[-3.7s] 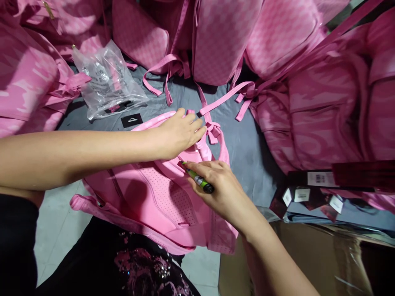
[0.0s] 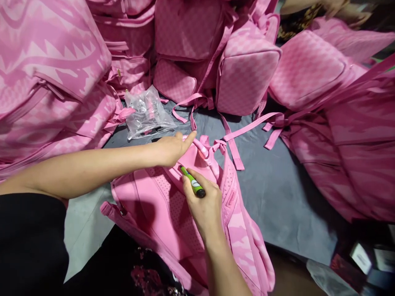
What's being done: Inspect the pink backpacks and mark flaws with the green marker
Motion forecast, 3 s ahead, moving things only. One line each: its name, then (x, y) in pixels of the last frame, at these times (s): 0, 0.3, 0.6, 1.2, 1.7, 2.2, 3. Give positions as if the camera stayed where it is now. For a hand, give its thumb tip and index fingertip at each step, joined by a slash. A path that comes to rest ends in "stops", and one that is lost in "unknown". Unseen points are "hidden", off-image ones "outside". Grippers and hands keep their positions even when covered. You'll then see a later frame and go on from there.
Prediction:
green marker: (193, 183) (191, 180) (192, 182) (243, 266) hidden hidden (195, 154)
pink patterned backpack: (182, 218) (184, 216) (184, 219) (148, 232) (143, 189) (145, 200) (150, 204)
clear plastic bag of cards: (147, 114) (147, 114) (147, 114) (147, 114) (147, 114) (183, 121) (177, 123)
black printed card: (159, 142) (159, 142) (159, 142) (159, 142) (171, 144) (183, 146) (188, 160)
left hand: (175, 158)/(194, 132) (174, 156)/(193, 132) (173, 157)/(193, 132) (113, 180)/(125, 151) (113, 168)/(126, 149) (120, 164)/(124, 145) (120, 166)/(125, 144)
right hand: (181, 174)/(181, 166) (183, 175)/(181, 166) (182, 177)/(179, 167) (188, 193)/(174, 181) (168, 137)/(162, 131) (191, 141)/(195, 142) (192, 152)/(190, 154)

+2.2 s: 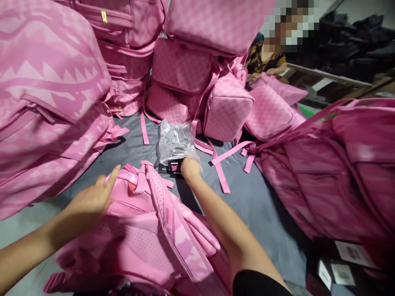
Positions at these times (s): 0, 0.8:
pink patterned backpack: (139, 237) (146, 243)
black printed card: (175, 167) (179, 185)
right hand: (184, 164)/(187, 164) (186, 177)/(184, 178)

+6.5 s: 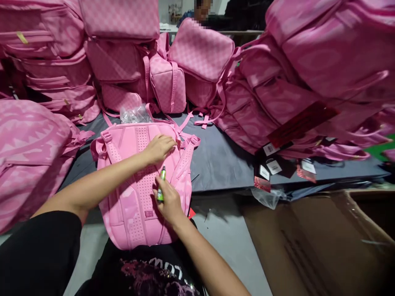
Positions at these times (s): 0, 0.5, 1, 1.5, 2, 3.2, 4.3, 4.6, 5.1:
green marker: (161, 186) (186, 182) (201, 172) (180, 170) (181, 162) (200, 171) (196, 163) stops
pink patterned backpack: (145, 185) (149, 177) (149, 176) (147, 177) (149, 182) (145, 175) (144, 170) (144, 170) (148, 177)
left hand: (173, 151)/(173, 149) (181, 174)/(180, 164) (179, 167)/(173, 160) (177, 168)/(173, 161) (164, 125)/(156, 126) (176, 168)/(173, 167) (177, 166)/(173, 166) (177, 167)/(173, 166) (176, 167)/(174, 162)
right hand: (164, 195)/(160, 182) (176, 186)/(180, 174) (192, 166)/(186, 164) (179, 163)/(178, 165) (177, 155)/(178, 157) (192, 164)/(191, 168) (186, 158)/(185, 165) stops

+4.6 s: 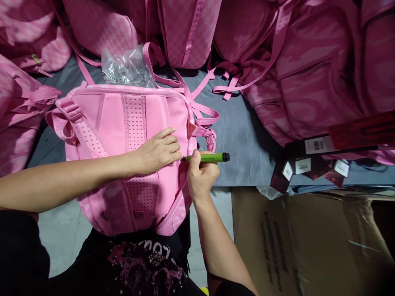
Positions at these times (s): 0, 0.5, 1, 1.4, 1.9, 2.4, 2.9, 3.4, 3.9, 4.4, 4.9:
green marker: (207, 157) (207, 158) hidden (154, 219) (164, 207) (154, 177) (151, 179) (152, 180) (150, 179) (144, 175) (131, 185)
pink patterned backpack: (131, 160) (137, 168) (131, 259) (131, 241) (137, 222) (132, 210) (132, 203) (130, 204) (126, 204) (132, 203) (144, 213)
left hand: (177, 160)/(172, 158) (176, 158)/(174, 152) (159, 269)/(130, 219) (120, 172)/(128, 140) (133, 172)/(151, 127) (138, 151)/(149, 122) (137, 148)/(148, 123) (134, 146)/(146, 124) (136, 147)/(146, 123) (136, 152)/(148, 122) (106, 167)/(130, 121)

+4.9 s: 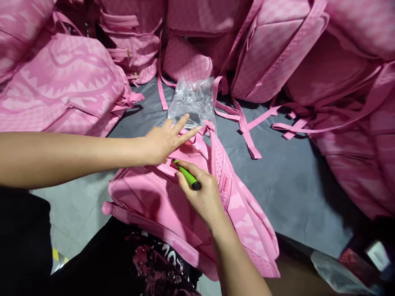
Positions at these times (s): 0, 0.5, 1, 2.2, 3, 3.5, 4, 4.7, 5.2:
green marker: (188, 175) (184, 172) (185, 172) (177, 165) (175, 163) (214, 138) hidden hidden hidden
pink patterned backpack: (185, 206) (189, 208) (195, 208) (186, 194) (180, 193) (171, 193) (168, 178) (170, 174) (172, 172)
left hand: (164, 156)/(200, 128) (162, 155)/(196, 128) (159, 150)/(191, 127) (159, 148)/(187, 126) (160, 149)/(185, 127) (141, 151)/(164, 131) stops
right hand: (178, 173)/(174, 162) (177, 170)/(172, 161) (177, 170)/(172, 161) (170, 161)/(167, 153) (163, 160)/(160, 151) (214, 141)/(207, 136) (196, 133)/(195, 133) (183, 127)/(174, 120) (191, 133)/(182, 129)

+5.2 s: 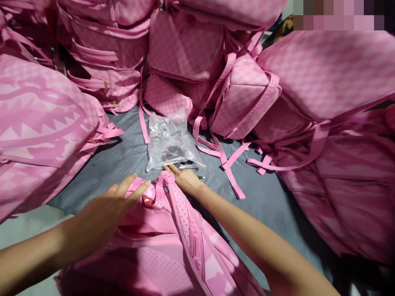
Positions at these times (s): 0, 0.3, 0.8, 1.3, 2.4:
green marker: hidden hidden outside (176, 269) hidden
pink patterned backpack: (157, 247) (158, 256) outside outside outside
black printed card: (155, 179) (156, 197) (164, 279) (137, 249) hidden
left hand: (114, 212)/(146, 186) (114, 208)/(146, 184) (151, 242)/(160, 201) (114, 257)/(115, 236) (108, 237)/(106, 202)
right hand: (175, 174)/(165, 166) (175, 175)/(171, 175) (165, 288)/outside (153, 259)/(150, 260) (114, 235)/(118, 228)

